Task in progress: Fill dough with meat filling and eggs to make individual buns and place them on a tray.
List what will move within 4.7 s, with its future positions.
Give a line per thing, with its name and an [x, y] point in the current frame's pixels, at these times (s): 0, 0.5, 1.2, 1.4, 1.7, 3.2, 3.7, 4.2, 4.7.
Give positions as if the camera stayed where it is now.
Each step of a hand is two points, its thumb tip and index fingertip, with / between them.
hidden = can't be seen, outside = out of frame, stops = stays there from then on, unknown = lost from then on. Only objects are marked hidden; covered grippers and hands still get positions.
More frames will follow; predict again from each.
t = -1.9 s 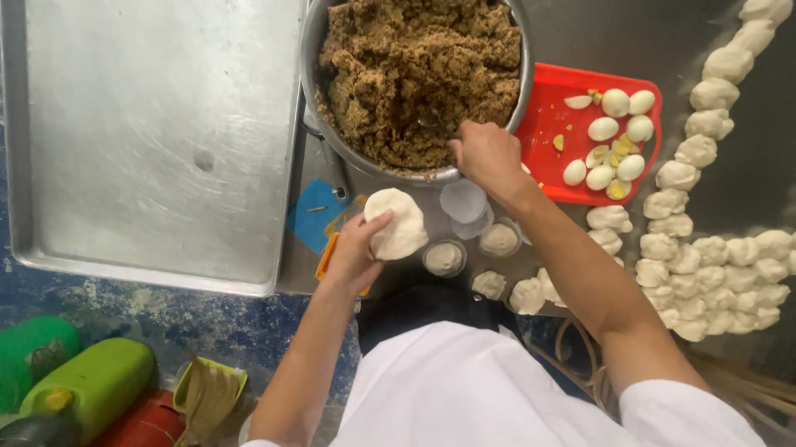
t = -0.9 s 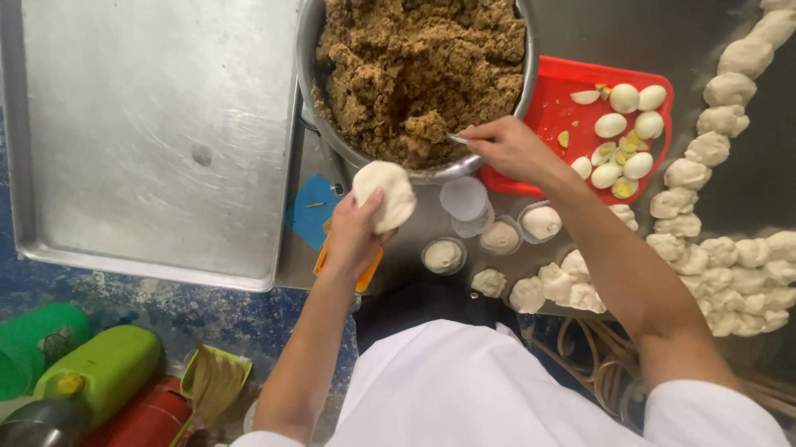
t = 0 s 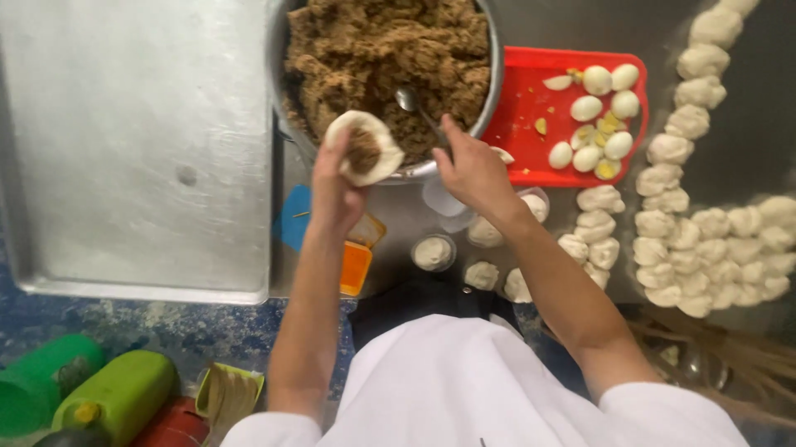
white dough wrapper / bun: [363, 148] [395, 183] [421, 190] [422, 192] [431, 186] [490, 230] [482, 246] [479, 242] [482, 237]
boiled egg wedge: [500, 155] [500, 155] [503, 154] [501, 157] [513, 153] [490, 238] [486, 245] [482, 252] hidden
small egg yolk piece: [541, 125] [541, 125] [514, 151] [507, 158] [516, 153] [486, 233] [484, 239] [482, 245] hidden
left hand: [343, 130]/[357, 120] [376, 170]/[389, 157] [404, 176]/[417, 162] [408, 177]/[420, 164] [414, 174]/[428, 157] [488, 240]/[494, 197] [488, 240]/[500, 214] [466, 244]/[456, 173] [468, 240]/[489, 204]
right hand: [443, 145]/[450, 113] [546, 128]/[557, 117] [496, 157]/[505, 139] [498, 161]/[505, 146] [506, 162]/[516, 147] [514, 246]/[522, 218] [498, 252]/[514, 243] [498, 248]/[511, 235] [481, 255]/[496, 232]

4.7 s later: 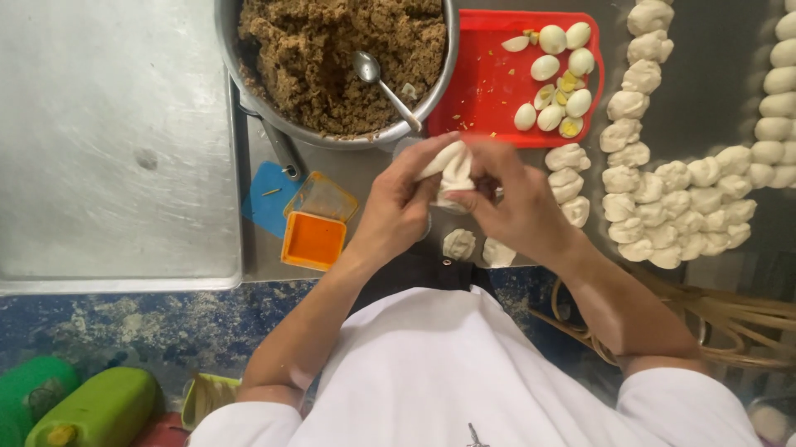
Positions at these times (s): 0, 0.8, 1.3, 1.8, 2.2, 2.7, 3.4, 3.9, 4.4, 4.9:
white dough wrapper / bun: [450, 171] [456, 156] [435, 170] [450, 192] [445, 165] [437, 167] [449, 169] [438, 186] [434, 203] [431, 155]
left hand: [438, 179]/[454, 136] [444, 166]/[448, 127] [416, 204]/[429, 136] [430, 203]/[461, 141] [409, 144]/[452, 118] [400, 117]/[461, 139] [442, 138]/[445, 136] [428, 122]/[485, 160] [413, 155]/[451, 174] [370, 172]/[383, 173]
right hand: [450, 189]/[462, 162] [453, 169]/[464, 145] [459, 177]/[467, 160] [473, 207]/[483, 175] [475, 175]/[479, 157] [456, 186]/[462, 162] [462, 184]/[465, 171] [447, 209]/[448, 164] [434, 228]/[436, 175] [430, 173]/[434, 143]

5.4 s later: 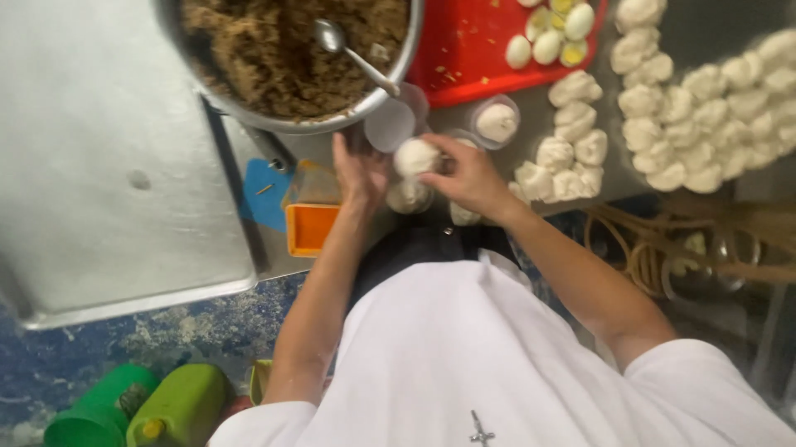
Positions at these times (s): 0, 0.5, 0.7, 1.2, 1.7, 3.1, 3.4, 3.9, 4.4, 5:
white dough wrapper / bun: [417, 159] [492, 159] stops
white dough wrapper / bun: [464, 214] [464, 214] [458, 200] [410, 202] [327, 202] [290, 166] [283, 165] [294, 95] [299, 92] [296, 99]
metal spoon: [353, 56] [353, 56] [353, 56] [353, 56] [353, 56] [328, 58] [316, 103] [291, 79] [314, 53] [301, 77]
left hand: [335, 132]/[361, 114] [326, 142]/[330, 126] [327, 153]/[340, 137] [337, 123]/[395, 76] [291, 127]/[354, 73] [293, 166]/[293, 152] [287, 164]/[286, 149] [266, 91]/[291, 73] [304, 86]/[296, 67] [301, 93]/[292, 77]
right hand: [422, 176]/[427, 134] [473, 185]/[482, 156] [457, 207]/[453, 182] [380, 158]/[426, 90] [305, 184]/[308, 72] [364, 80]/[360, 78] [346, 100]/[340, 98] [354, 107]/[337, 85] [384, 97]/[364, 63] [376, 120]/[352, 85]

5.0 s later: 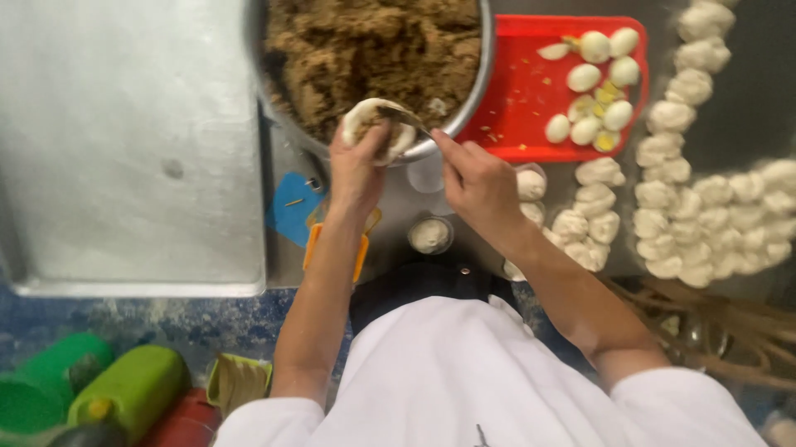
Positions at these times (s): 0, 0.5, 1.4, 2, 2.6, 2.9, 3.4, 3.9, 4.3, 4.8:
white dough wrapper / bun: [378, 129] [387, 131] [388, 125] [372, 115] [386, 123] [396, 132] [435, 140] [424, 166] [417, 172] [372, 150]
metal spoon: [410, 122] [433, 119] [394, 113] stops
peeled boiled egg / egg wedge: [583, 77] [583, 77] [542, 88] [513, 109] [527, 86] [521, 89] [468, 129] [424, 164] [407, 166] [370, 144]
left hand: [383, 124]/[377, 108] [398, 130]/[388, 107] [381, 117]/[384, 101] [370, 100]/[374, 95] [386, 110]/[390, 103] [396, 120]/[400, 109] [429, 140]/[436, 114] [430, 171]/[433, 141] [412, 176]/[419, 142] [368, 151]/[366, 123]
right hand: [448, 164]/[436, 131] [455, 139]/[459, 99] [529, 95]/[546, 66] [505, 116]/[518, 95] [526, 94]/[534, 91] [523, 84]/[533, 80] [483, 141]/[480, 116] [452, 184]/[442, 163] [443, 161]/[435, 139] [393, 167]/[395, 152]

